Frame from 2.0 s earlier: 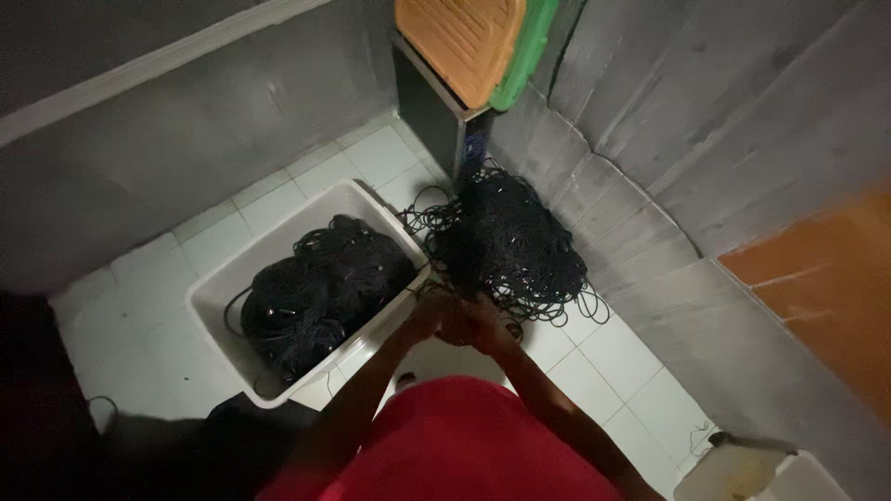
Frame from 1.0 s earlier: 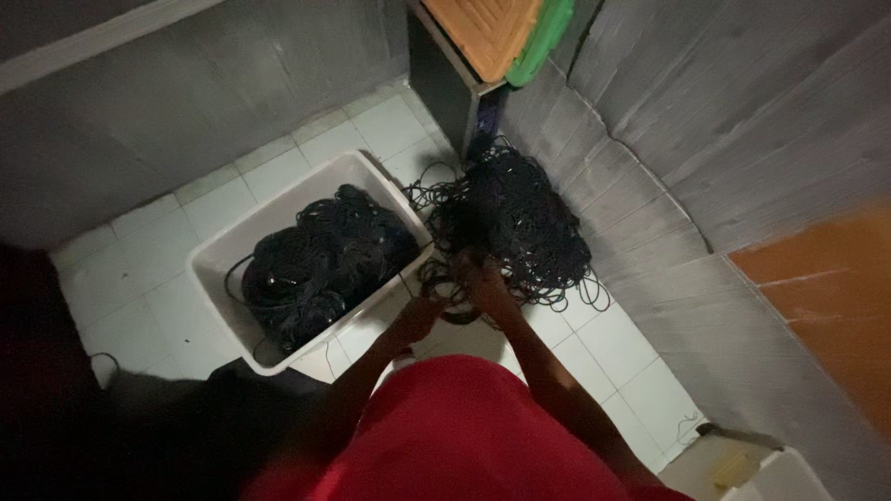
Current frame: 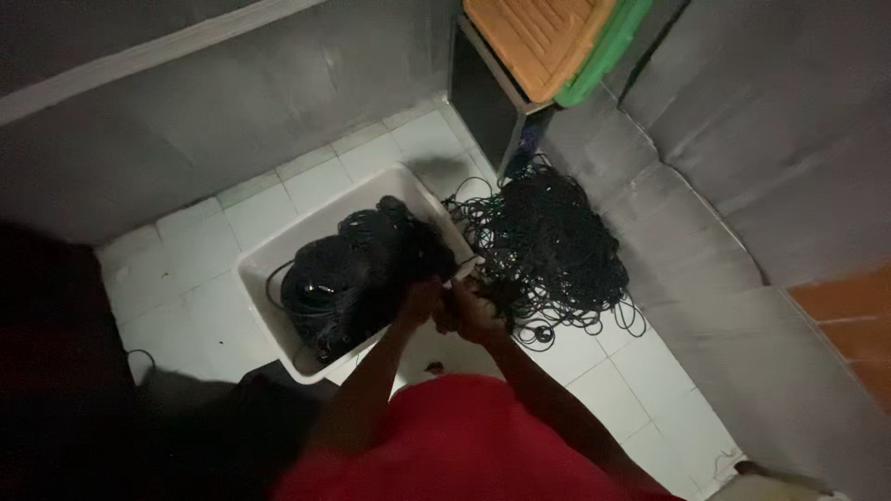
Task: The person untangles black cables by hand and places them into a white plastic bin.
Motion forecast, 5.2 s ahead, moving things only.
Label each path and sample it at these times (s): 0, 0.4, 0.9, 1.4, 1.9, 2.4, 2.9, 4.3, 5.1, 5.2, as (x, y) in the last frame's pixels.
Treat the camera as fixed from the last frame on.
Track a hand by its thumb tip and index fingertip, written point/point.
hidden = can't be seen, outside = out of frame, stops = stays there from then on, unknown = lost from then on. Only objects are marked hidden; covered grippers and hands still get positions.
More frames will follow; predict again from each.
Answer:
small coiled black cable bundle: (452, 302) (441, 270) (430, 247) (449, 272) (428, 261) (430, 259) (435, 262) (430, 273) stops
left hand: (440, 281)/(445, 282) (429, 280)/(433, 282) (425, 278)/(428, 285) (436, 259)/(431, 267) (426, 240)/(425, 248) (434, 264)/(433, 270) (433, 258)/(432, 264) stops
right hand: (449, 295)/(448, 285) (427, 251)/(428, 263) (421, 226)/(429, 242) (437, 272)/(453, 275) (417, 251)/(429, 258) (411, 239)/(422, 247) (425, 239)/(432, 252) (429, 256)/(429, 265) stops

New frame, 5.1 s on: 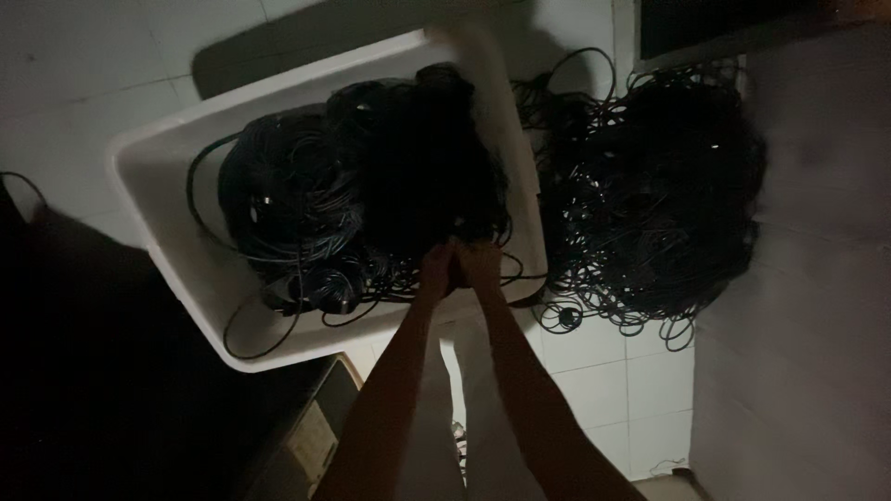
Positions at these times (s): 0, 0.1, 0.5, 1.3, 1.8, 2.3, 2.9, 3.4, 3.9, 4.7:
long black cable: hidden hidden hidden hidden hidden hidden hidden (596, 308) (585, 355) (578, 492)
left hand: (461, 254)/(456, 249) (459, 254)/(454, 249) (446, 268)/(443, 261) (457, 275)/(445, 261) (557, 327)/(551, 319) (598, 313)/(602, 306) (610, 307)/(604, 304) (604, 296)/(608, 283) (628, 321)/(605, 328) outside/(602, 492)
right hand: (456, 242)/(456, 248) (455, 247)/(454, 252) (454, 260)/(461, 265) (463, 291)/(476, 265) (545, 332)/(561, 321) (612, 341)/(626, 335) (608, 308)/(607, 304) (622, 303)/(616, 301) (595, 362)/(582, 355) (597, 498)/outside

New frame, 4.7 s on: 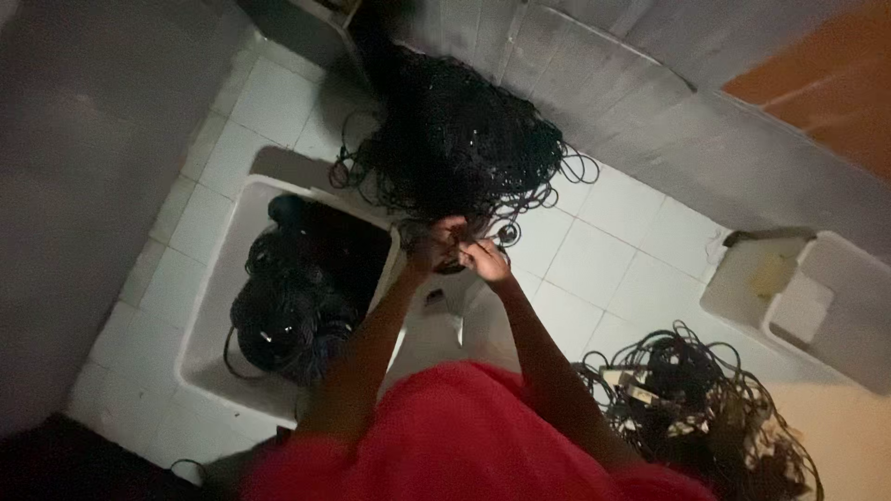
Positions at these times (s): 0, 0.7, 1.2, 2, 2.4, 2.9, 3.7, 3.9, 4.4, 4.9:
long black cable: (454, 250) (483, 274) (501, 300) (489, 309) (498, 306) (488, 327) (493, 331) (486, 340) (477, 327) (494, 335)
left hand: (462, 237)/(466, 240) (462, 251)/(461, 251) (517, 273)/(516, 271) (497, 315)/(496, 315) (499, 276)/(501, 274) (484, 288)/(489, 294) (480, 337)/(497, 341) (486, 351)/(499, 351) (443, 329)/(444, 318) (508, 348)/(501, 328)
right hand: (465, 244)/(463, 261) (517, 273)/(524, 288) (494, 305)/(489, 305) (502, 279)/(496, 281) (493, 287)/(492, 292) (511, 342)/(506, 354) (496, 319)/(492, 300) (494, 308)/(485, 297) (492, 321)/(487, 306) (470, 302)/(476, 297)

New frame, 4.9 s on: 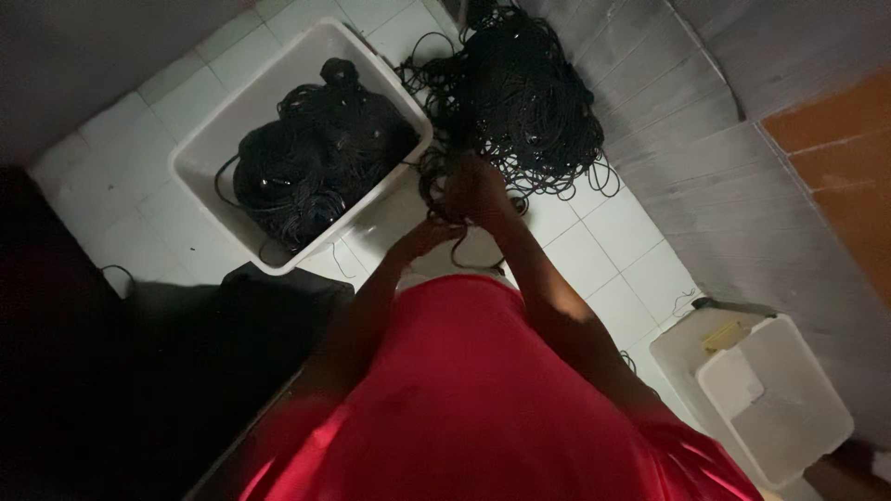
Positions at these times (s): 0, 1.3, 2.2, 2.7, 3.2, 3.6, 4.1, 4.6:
long black cable: (457, 223) (442, 207) (410, 208) (439, 217) (453, 227) (439, 218) (432, 231) (420, 231)
left hand: (464, 239)/(466, 224) (414, 189)/(421, 204) (369, 192)/(381, 198) (424, 215)/(418, 197) (460, 224)/(455, 206) (436, 222)/(435, 222) (446, 233)/(440, 238) (422, 221)/(413, 208)
right hand: (450, 178)/(457, 178) (477, 205)/(455, 204) (515, 170)/(512, 179) (466, 199)/(466, 191) (443, 190)/(446, 190) (469, 166)/(472, 164) (450, 212)/(436, 196) (453, 205)/(445, 189)

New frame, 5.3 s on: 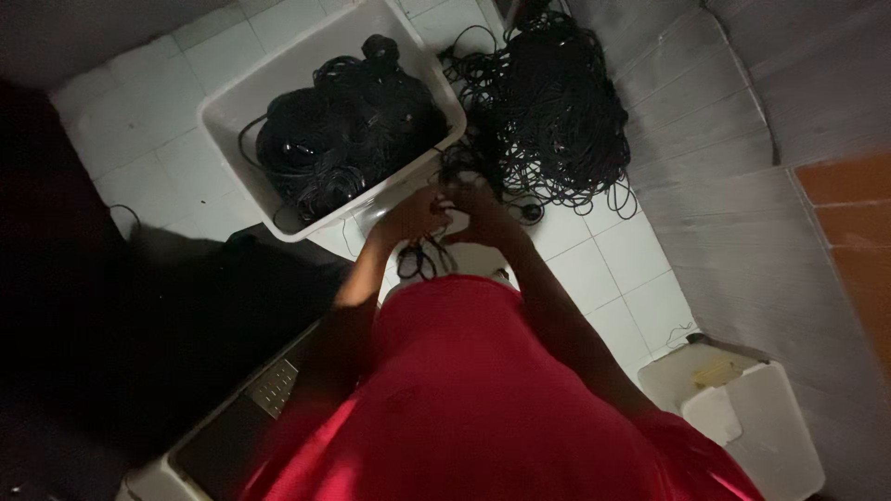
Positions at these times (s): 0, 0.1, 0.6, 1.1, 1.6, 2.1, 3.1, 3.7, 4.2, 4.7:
long black cable: (437, 231) (439, 221) (447, 217) (456, 210) (461, 208) (454, 205) (462, 192) (456, 205) (457, 237) (466, 206)
left hand: (454, 216)/(456, 192) (442, 221)/(452, 188) (462, 222)/(463, 215) (459, 233)/(454, 233) (431, 221)/(429, 227) (412, 220)/(413, 229) (467, 205)/(464, 199) (453, 222)/(450, 226) (453, 234)/(457, 215) (456, 221)/(464, 234)
right hand: (447, 243)/(443, 193) (449, 222)/(447, 189) (441, 214)/(440, 197) (471, 185)/(470, 171) (498, 193)/(499, 188) (473, 205)/(473, 198) (470, 175)/(462, 175) (454, 187)/(466, 160) (448, 234)/(445, 230) (460, 194)/(450, 196)

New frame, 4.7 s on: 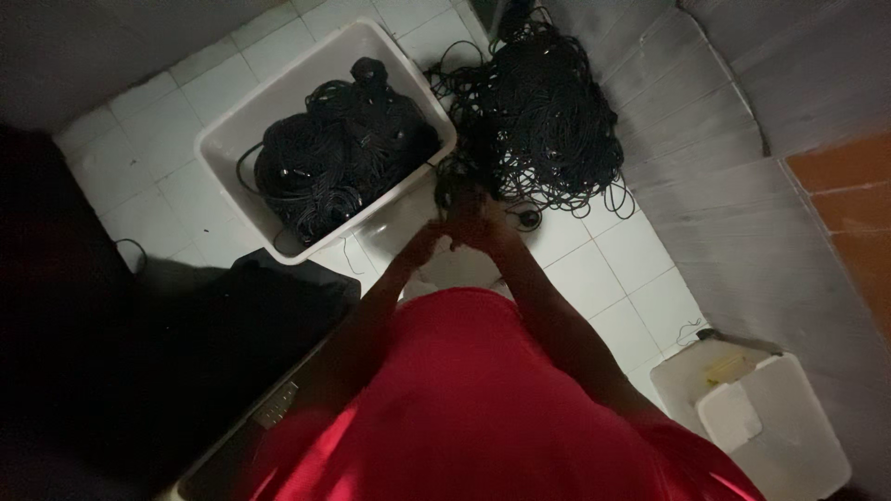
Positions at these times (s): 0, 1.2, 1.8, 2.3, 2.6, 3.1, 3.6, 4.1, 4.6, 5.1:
long black cable: (462, 216) (460, 183) (450, 224) (434, 214) (453, 168) (446, 174) (450, 228) (446, 205) (443, 163) (416, 186)
left hand: (453, 230)/(462, 243) (455, 242)/(444, 246) (431, 232)/(425, 226) (419, 194)/(423, 190) (440, 215)/(443, 215) (442, 218)/(441, 214) (430, 214)/(430, 204) (430, 209)/(427, 196) (430, 227)/(428, 233) (389, 238)/(398, 222)
right hand: (456, 205)/(446, 207) (454, 195)/(452, 183) (442, 221)/(452, 228) (434, 246)/(427, 235) (436, 197)/(429, 194) (423, 196)/(433, 188) (436, 198)/(426, 215) (470, 206)/(438, 216) (433, 149)/(436, 146) (406, 201)/(415, 194)

